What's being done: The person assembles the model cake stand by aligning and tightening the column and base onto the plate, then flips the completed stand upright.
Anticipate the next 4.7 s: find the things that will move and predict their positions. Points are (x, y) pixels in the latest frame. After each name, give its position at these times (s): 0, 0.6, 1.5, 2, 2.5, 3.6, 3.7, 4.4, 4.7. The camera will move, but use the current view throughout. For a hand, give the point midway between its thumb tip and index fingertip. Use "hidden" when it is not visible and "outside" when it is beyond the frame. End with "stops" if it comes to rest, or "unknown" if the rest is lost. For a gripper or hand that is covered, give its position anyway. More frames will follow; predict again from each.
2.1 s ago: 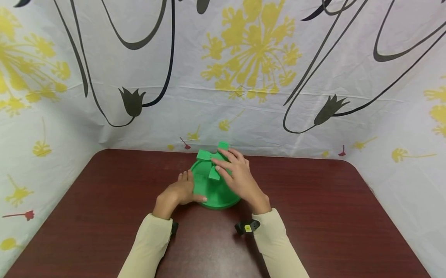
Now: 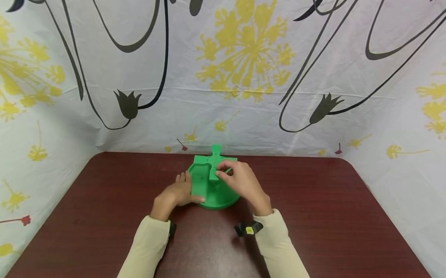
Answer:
right hand: (220, 173) (234, 159) (232, 165) (225, 169) (228, 162) (234, 158) (233, 160) (231, 170) (227, 171)

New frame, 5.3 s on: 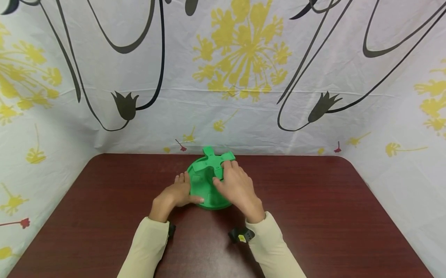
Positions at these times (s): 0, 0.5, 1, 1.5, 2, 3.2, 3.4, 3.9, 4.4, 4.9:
right hand: (222, 172) (219, 174) (218, 174) (231, 157) (229, 160) (230, 167) (229, 167) (225, 169) (224, 169) (221, 166)

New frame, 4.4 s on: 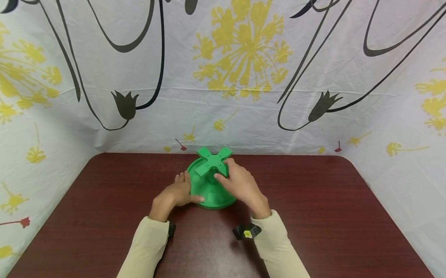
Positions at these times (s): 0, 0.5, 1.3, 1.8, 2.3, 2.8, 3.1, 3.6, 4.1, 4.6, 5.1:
green cross-shaped base with column: (215, 161) (214, 160) (214, 160) (215, 160) (215, 160) (215, 160) (215, 160) (216, 159) (220, 151) (223, 138) (226, 130)
round green plate: (214, 184) (214, 184) (214, 184) (214, 184) (214, 183) (214, 183) (214, 183) (216, 182) (221, 179) (224, 170) (227, 162)
right hand: (224, 168) (221, 166) (222, 166) (243, 167) (236, 178) (238, 182) (238, 181) (240, 180) (246, 176) (253, 169) (257, 161)

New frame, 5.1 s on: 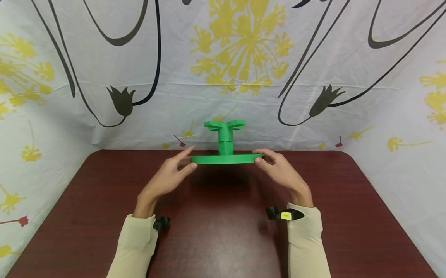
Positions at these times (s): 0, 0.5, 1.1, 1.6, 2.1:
left hand: (200, 156) (198, 154) (197, 154) (196, 150) (195, 148)

